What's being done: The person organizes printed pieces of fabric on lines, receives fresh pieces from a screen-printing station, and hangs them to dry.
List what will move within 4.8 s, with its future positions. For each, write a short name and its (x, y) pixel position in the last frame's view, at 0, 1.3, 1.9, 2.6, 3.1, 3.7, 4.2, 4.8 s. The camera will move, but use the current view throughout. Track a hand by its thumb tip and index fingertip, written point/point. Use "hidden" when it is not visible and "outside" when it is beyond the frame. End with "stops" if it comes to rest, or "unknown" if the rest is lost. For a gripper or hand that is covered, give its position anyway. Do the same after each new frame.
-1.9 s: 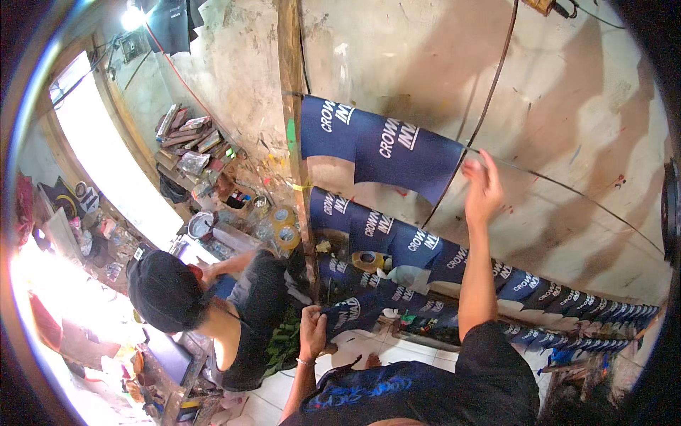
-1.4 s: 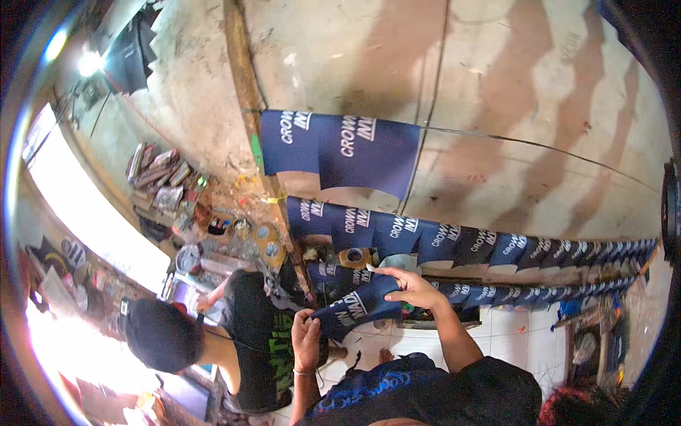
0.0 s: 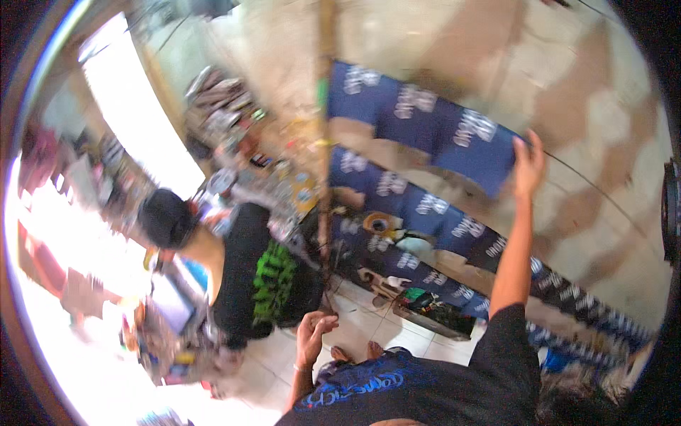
navy printed fabric piece: (476, 149) hidden hidden hidden (205, 285) stops
navy printed fabric piece: hidden (201, 257) (167, 313) (132, 313) (130, 346) (137, 371) stops
left hand: (323, 320)/(324, 316) outside (188, 409)/(193, 410) (145, 364)/(146, 361) (124, 357)/(127, 352) (118, 366)/(122, 366) (123, 370)/(125, 366) (126, 375)/(126, 369)
right hand: (520, 145)/(530, 136) (217, 356)/(218, 357) (188, 338)/(197, 339) (131, 323)/(130, 315) (103, 336)/(104, 328) (137, 355)/(139, 355) (136, 357)/(137, 345) (143, 365)/(143, 362)

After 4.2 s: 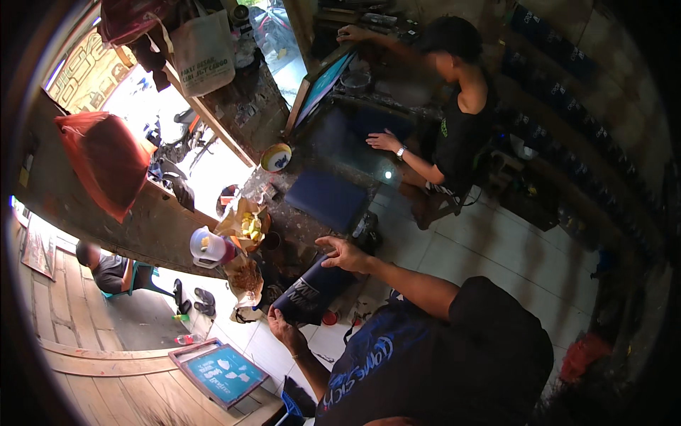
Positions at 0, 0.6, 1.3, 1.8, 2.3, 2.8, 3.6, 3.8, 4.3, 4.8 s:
navy printed fabric piece: (314, 290) (322, 294) (297, 290) (290, 265) (298, 232) (293, 229) (295, 230) (300, 228) (295, 213) (298, 219)
navy printed fabric piece: hidden hidden hidden hidden hidden hidden (380, 106) (380, 106) (380, 106) (332, 178)
left hand: (275, 311)/(276, 304) (288, 315)/(282, 306) (276, 310)/(275, 308) (263, 292)/(260, 289) (266, 282)/(264, 278) (261, 282)/(258, 279) (265, 291)/(262, 283) (264, 297)/(262, 288) (271, 323)/(268, 316) (275, 339)/(274, 334)
right hand: (323, 264)/(317, 246) (337, 273)/(332, 270) (367, 268)/(366, 268) (392, 235)/(393, 239) (385, 226)/(385, 229) (381, 218)/(380, 221) (370, 221)/(370, 223) (361, 213)/(360, 216) (342, 219)/(343, 216) (346, 202)/(348, 205)

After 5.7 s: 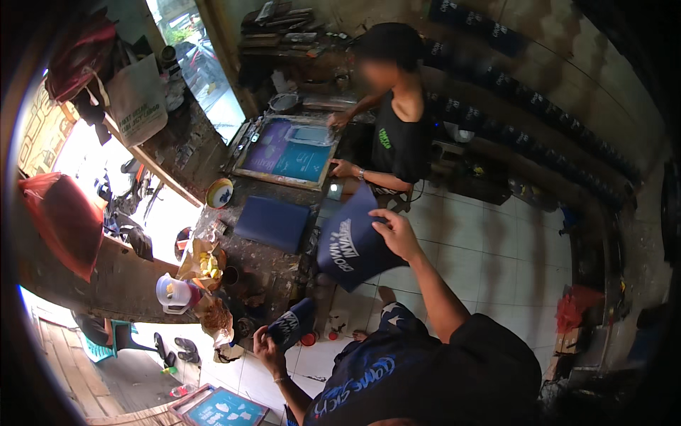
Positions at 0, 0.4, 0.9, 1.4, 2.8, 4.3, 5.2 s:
navy printed fabric piece: (291, 324) (375, 270) (496, 198) (504, 139) (511, 98) (548, 60) (544, 62)
navy printed fabric piece: (356, 241) (456, 254) (545, 242) (552, 156) (519, 49) stops
left hand: (268, 336)/(267, 328) (341, 273)/(343, 266) (463, 197)/(464, 191) (479, 145)/(479, 143) (496, 107)/(495, 105) (508, 106)/(506, 107) (453, 278)/(451, 278)
right hand: (376, 225)/(374, 214) (469, 249)/(467, 242) (550, 242)/(548, 238) (562, 163)/(565, 167) (521, 96)/(518, 89) (556, 61)/(556, 55) (475, 180)/(469, 178)

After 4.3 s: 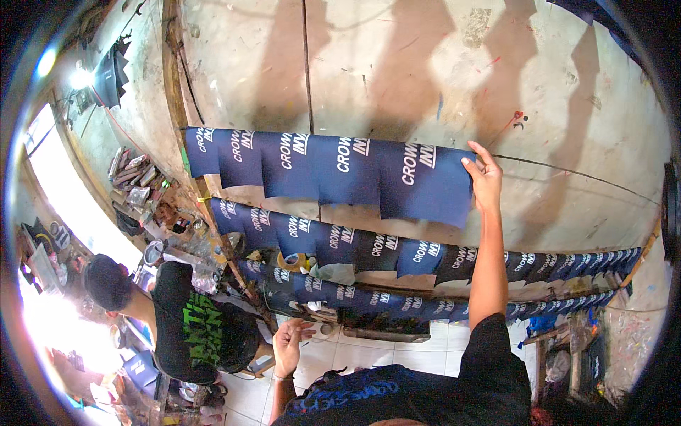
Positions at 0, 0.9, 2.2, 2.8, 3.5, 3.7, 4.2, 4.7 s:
navy printed fabric piece: (139, 368) (139, 368) (133, 369) outside outside outside outside outside
navy printed fabric piece: hidden (162, 322) (162, 322) (162, 322) (149, 391) (153, 392) (124, 388) outside
left hand: (298, 326)/(303, 322) outside outside outside unknown
right hand: (463, 162)/(468, 143) (280, 395)/(277, 389) (131, 376)/(134, 378) (109, 404)/(111, 403) (146, 388)/(150, 382) (149, 380)/(152, 377) (121, 387)/(123, 387) outside

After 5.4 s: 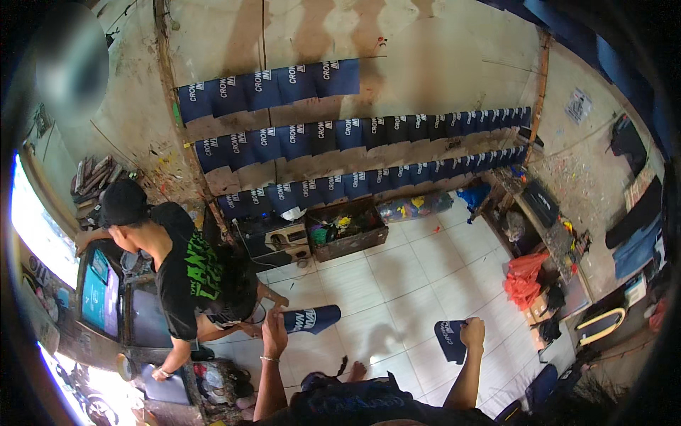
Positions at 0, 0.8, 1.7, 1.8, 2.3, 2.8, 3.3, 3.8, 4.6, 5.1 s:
navy printed fabric piece: (310, 318) (306, 190) (340, 163) (343, 158) (382, 130) (400, 63) (394, 75) (390, 75) hidden hidden
navy printed fabric piece: (451, 340) (387, 84) (362, 74) (362, 74) (362, 74) (362, 74) (362, 74) (362, 74) hidden hidden
left hand: (279, 316)/(278, 313) (286, 197)/(283, 195) (325, 176)/(322, 175) (328, 170)/(325, 168) (360, 138)/(356, 134) (359, 135)/(353, 135) (353, 147)/(350, 147) (338, 259)/(333, 264) (389, 398)/(390, 395) outside
right hand: (461, 325)/(465, 325) (412, 85)/(411, 82) (392, 96)/(393, 92) (389, 106)/(389, 104) (395, 132)/(389, 126) (425, 64)/(424, 59) (410, 63)/(413, 56) (368, 150)/(365, 146) (313, 356)/(311, 356) (268, 372)/(268, 372)

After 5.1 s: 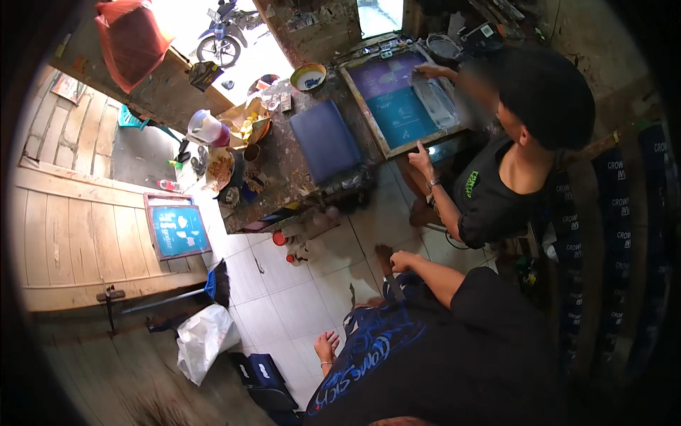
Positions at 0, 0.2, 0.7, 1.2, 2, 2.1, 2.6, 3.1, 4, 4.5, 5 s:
navy printed fabric piece: hidden hidden hidden hidden hidden hidden (427, 103) (427, 103) (324, 150) (314, 149) (263, 183)
left hand: (324, 333)/(327, 332) (317, 316)/(318, 315) (263, 283)/(267, 283) (279, 273)/(280, 272) (279, 286)/(277, 285) (278, 287)/(276, 284) (266, 278)/(272, 278) (242, 257)/(247, 258) (254, 264)/(258, 266) (232, 251)/(237, 254) (208, 208)/(215, 201)
right hand: (396, 271)/(394, 267) (382, 258)/(380, 254) (374, 276)/(375, 276) (366, 268)/(367, 269) (353, 261)/(354, 263) (354, 263)/(355, 265) (353, 258)/(352, 260) (336, 199)/(337, 197) (343, 180)/(343, 185) (304, 165)/(305, 162) (243, 177)/(244, 177)

